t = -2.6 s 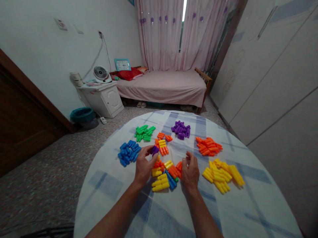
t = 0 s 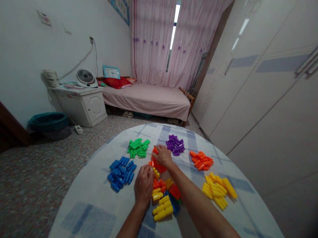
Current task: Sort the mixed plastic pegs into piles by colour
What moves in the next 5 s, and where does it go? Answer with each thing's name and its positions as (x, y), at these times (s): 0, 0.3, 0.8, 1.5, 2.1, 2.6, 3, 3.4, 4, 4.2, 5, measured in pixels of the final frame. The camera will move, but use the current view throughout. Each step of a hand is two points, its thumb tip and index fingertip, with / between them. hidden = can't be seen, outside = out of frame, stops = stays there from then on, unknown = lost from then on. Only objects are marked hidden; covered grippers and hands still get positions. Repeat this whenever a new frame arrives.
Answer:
small orange peg block: (167, 156) (168, 158) (170, 162) (186, 169) (183, 170) (202, 155) hidden hidden hidden hidden hidden
small orange peg block: (156, 151) (156, 155) (162, 164) (162, 164) (162, 164) (162, 164) (162, 164) (162, 164) (164, 164) (177, 158) (204, 154)
right hand: (154, 152)/(154, 146) (156, 154)/(157, 152) (171, 164)/(172, 158) (207, 156)/(205, 154) (182, 170)/(178, 164) (201, 158)/(202, 152) (207, 153)/(207, 151) (190, 154)/(188, 149) (162, 168)/(161, 163) (179, 159)/(178, 157) (208, 155)/(204, 152)

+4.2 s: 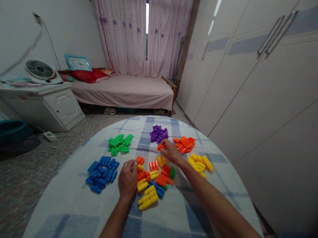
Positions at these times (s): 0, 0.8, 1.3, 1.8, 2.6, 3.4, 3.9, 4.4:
small orange peg block: (161, 147) (186, 139) hidden hidden hidden hidden hidden hidden
small orange peg block: (141, 160) (141, 160) (141, 160) (162, 142) hidden hidden hidden hidden
yellow three-peg block: (161, 161) (161, 161) (161, 161) (161, 161) (160, 161) (170, 163) stops
right hand: (163, 148)/(162, 145) (190, 139)/(187, 137) (149, 160)/(141, 155) (162, 147)/(162, 141) (163, 162)/(160, 153) (187, 159)/(182, 156) unknown

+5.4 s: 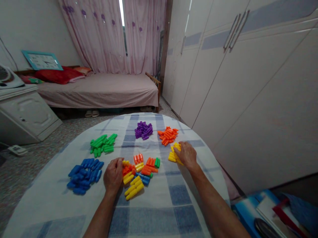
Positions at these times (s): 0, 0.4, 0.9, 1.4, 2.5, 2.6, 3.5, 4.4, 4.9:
green peg block: (157, 163) (157, 163) (157, 163) (156, 166) hidden hidden hidden (99, 141) hidden
small green peg: (151, 175) (151, 175) (151, 175) (151, 175) (151, 175) (151, 175) hidden (99, 141) hidden
left hand: (120, 159)/(124, 159) (119, 159)/(121, 157) (152, 161)/(150, 157) (156, 168)/(156, 166) (148, 180)/(148, 175) (150, 183)/(150, 175) (151, 176)/(153, 175) (99, 141)/(102, 138) (124, 179)/(127, 171)
right hand: (177, 147)/(180, 144) (164, 156)/(161, 155) (163, 158)/(158, 155) stops

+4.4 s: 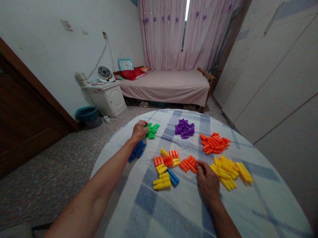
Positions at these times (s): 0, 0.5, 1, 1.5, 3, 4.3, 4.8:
large yellow peg block: (162, 182) (162, 182) (166, 180) (181, 186) (156, 158) (157, 155) (157, 155)
orange three-peg block: (192, 161) (192, 161) (192, 161) (192, 161) (192, 161) (187, 157) (200, 138)
left hand: (146, 127)/(149, 126) (158, 167)/(162, 162) (163, 186)/(166, 175) (178, 192)/(181, 180) (159, 160)/(155, 152) stops
right hand: (200, 166)/(196, 162) (200, 166)/(196, 162) (200, 166)/(196, 162) (200, 166)/(196, 162) (185, 172)/(185, 165) (190, 162)/(188, 154) (203, 139)/(205, 137)

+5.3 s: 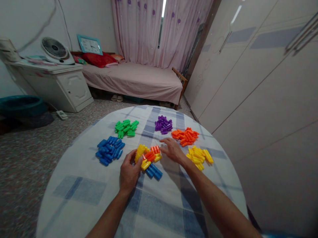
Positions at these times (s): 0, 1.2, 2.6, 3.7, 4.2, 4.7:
yellow two-peg block: (158, 157) (158, 157) (158, 157) (203, 157) (205, 162) hidden
small orange peg block: (150, 156) (150, 156) (182, 134) hidden hidden hidden
right hand: (162, 148)/(160, 142) (160, 149)/(159, 143) (182, 131)/(180, 130) (203, 160)/(200, 154) (203, 160)/(200, 155) (147, 149)/(148, 143)

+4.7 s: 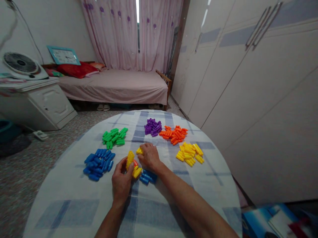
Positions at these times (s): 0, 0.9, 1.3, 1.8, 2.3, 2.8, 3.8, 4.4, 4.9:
large yellow peg block: (130, 160) (131, 161) (140, 163) (177, 152) (196, 153) hidden hidden hidden hidden
yellow three-peg block: (140, 151) (196, 155) hidden hidden hidden hidden hidden hidden hidden
orange three-peg block: (135, 163) (135, 163) (135, 163) (135, 163) (135, 163) (135, 163) (172, 138) hidden hidden
yellow two-peg block: (137, 172) (137, 172) (137, 172) (137, 172) (137, 172) (137, 172) (137, 172) (137, 172) (151, 171)
left hand: (133, 162)/(128, 157) (135, 162)/(129, 157) (141, 167)/(138, 158) (137, 166)/(135, 157) (134, 166)/(133, 159) (136, 167)/(136, 159) (137, 167)/(140, 163) (136, 166)/(138, 163) (135, 165)/(137, 162)
right hand: (139, 155)/(139, 149) (193, 155)/(195, 149) (149, 166)/(148, 156) (181, 153)/(178, 147) (200, 150)/(197, 145) (147, 168)/(143, 161) (174, 137)/(171, 135) (147, 188)/(143, 176) (150, 174)/(151, 169)

